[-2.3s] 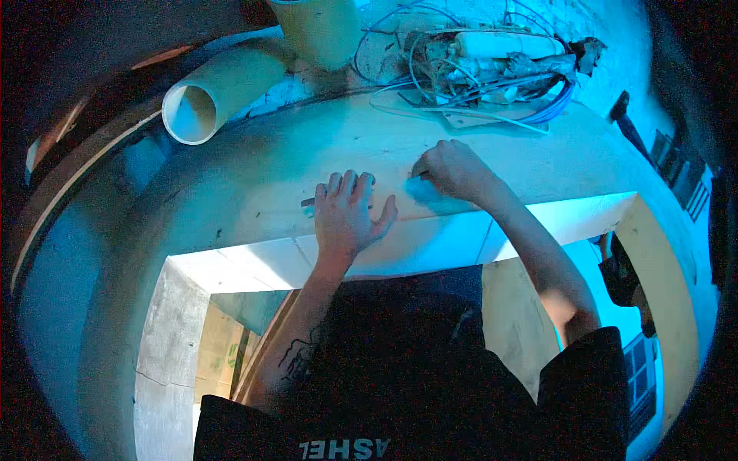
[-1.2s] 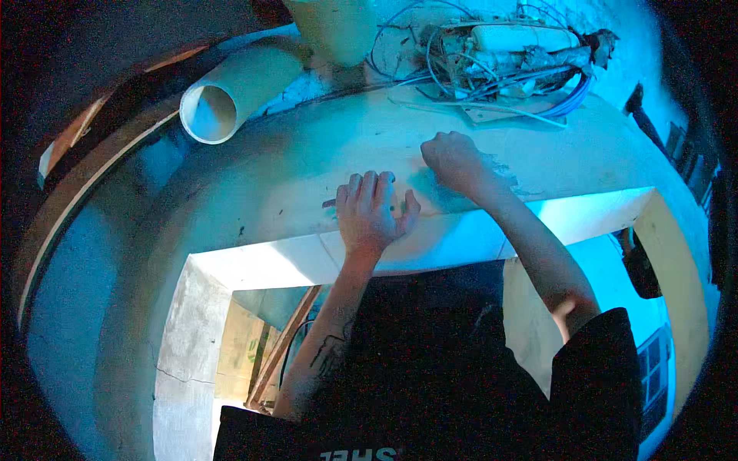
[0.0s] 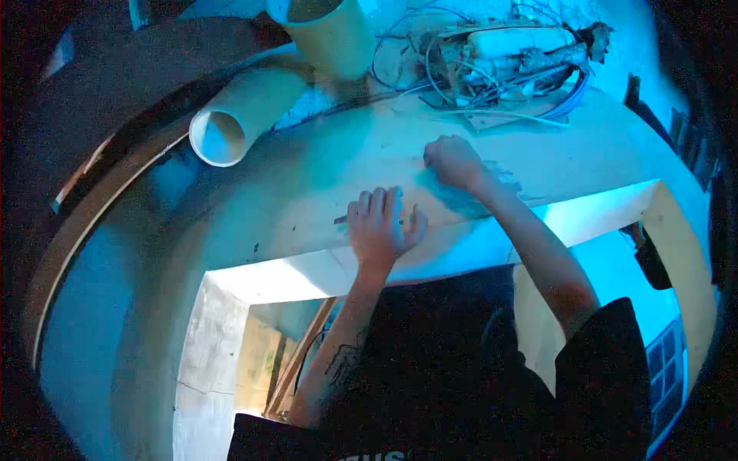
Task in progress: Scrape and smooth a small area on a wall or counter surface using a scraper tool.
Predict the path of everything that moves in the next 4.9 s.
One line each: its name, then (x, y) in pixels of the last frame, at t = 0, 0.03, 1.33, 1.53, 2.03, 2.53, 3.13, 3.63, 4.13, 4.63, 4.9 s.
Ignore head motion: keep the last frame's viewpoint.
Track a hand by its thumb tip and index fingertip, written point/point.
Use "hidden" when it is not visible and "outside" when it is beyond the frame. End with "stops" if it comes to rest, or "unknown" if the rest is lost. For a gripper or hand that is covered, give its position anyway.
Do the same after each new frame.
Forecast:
small flat scraper blade: (429, 168) (430, 168) (438, 159) (439, 158) (454, 123) (445, 142) (440, 155) (436, 163) (442, 168) (435, 176) (432, 168)
right hand: (436, 164)/(432, 162) (436, 163)/(432, 161) (442, 159)/(438, 153) (445, 155)/(443, 152) (461, 119)/(467, 118) (452, 136)/(452, 138) (446, 142)/(447, 143) (442, 150)/(443, 150) (452, 159)/(445, 158) (443, 164)/(439, 163) (442, 156)/(437, 156)

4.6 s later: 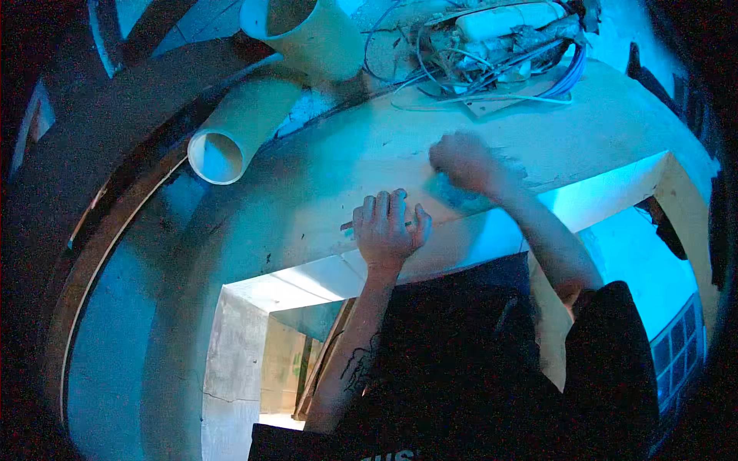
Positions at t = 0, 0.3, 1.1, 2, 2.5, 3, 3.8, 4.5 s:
small flat scraper blade: (438, 171) (434, 163) (436, 162) (434, 162) (438, 169) (425, 158) (422, 153) (417, 145)
right hand: (445, 158)/(441, 157) (443, 149)/(438, 150) (442, 147)/(438, 145) (438, 157)/(436, 155) (436, 153)/(435, 152) (430, 148)/(429, 142) (426, 148)/(425, 149) (422, 127)/(421, 130)

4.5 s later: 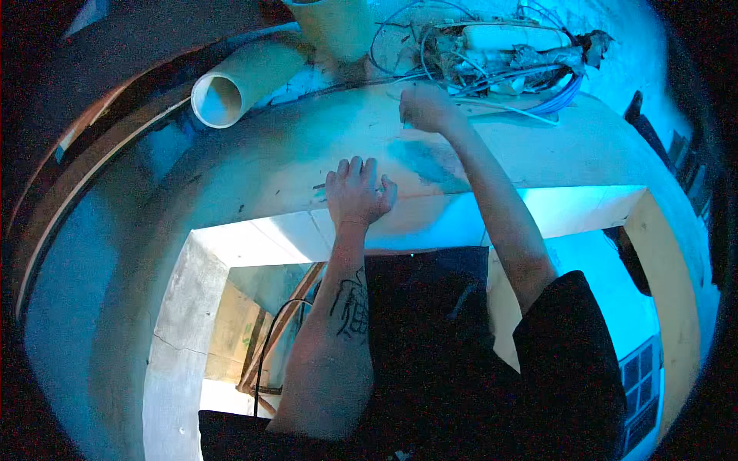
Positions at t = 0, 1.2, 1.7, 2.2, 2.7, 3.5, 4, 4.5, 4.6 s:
small flat scraper blade: (407, 127) (414, 132) (404, 122) (408, 121) (413, 137) (419, 151) (421, 161) (423, 150) (409, 148)
right hand: (415, 111)/(414, 115) (409, 115)/(411, 112) (411, 108)/(413, 108) (409, 110)/(411, 110) (413, 120)/(415, 115) (425, 130)/(424, 127) (434, 146)/(431, 147) (430, 139)/(426, 139) (421, 142)/(414, 143)

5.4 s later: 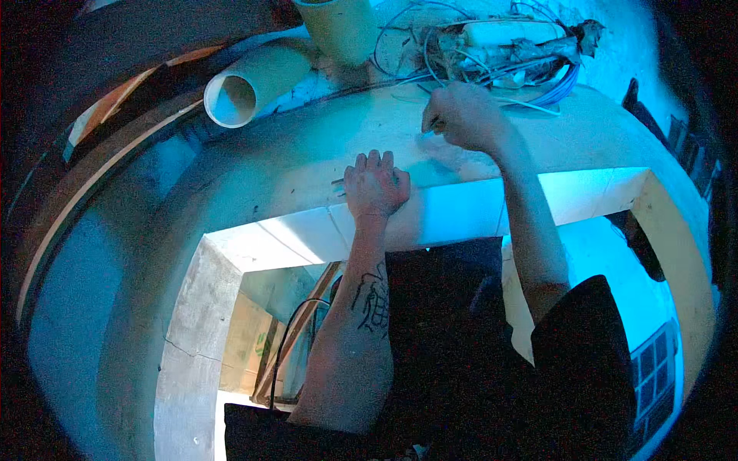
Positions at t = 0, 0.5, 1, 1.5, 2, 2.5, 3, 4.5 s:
small flat scraper blade: (430, 136) (416, 140) (425, 151) (421, 148) (419, 144) (416, 130) (410, 127) hidden
right hand: (435, 127)/(431, 129) (433, 134)/(428, 133) (429, 132)/(431, 130) (431, 130)/(431, 129) (426, 130)/(420, 128) (429, 117)/(425, 117) (428, 121)/(426, 120) (413, 111)/(413, 111)

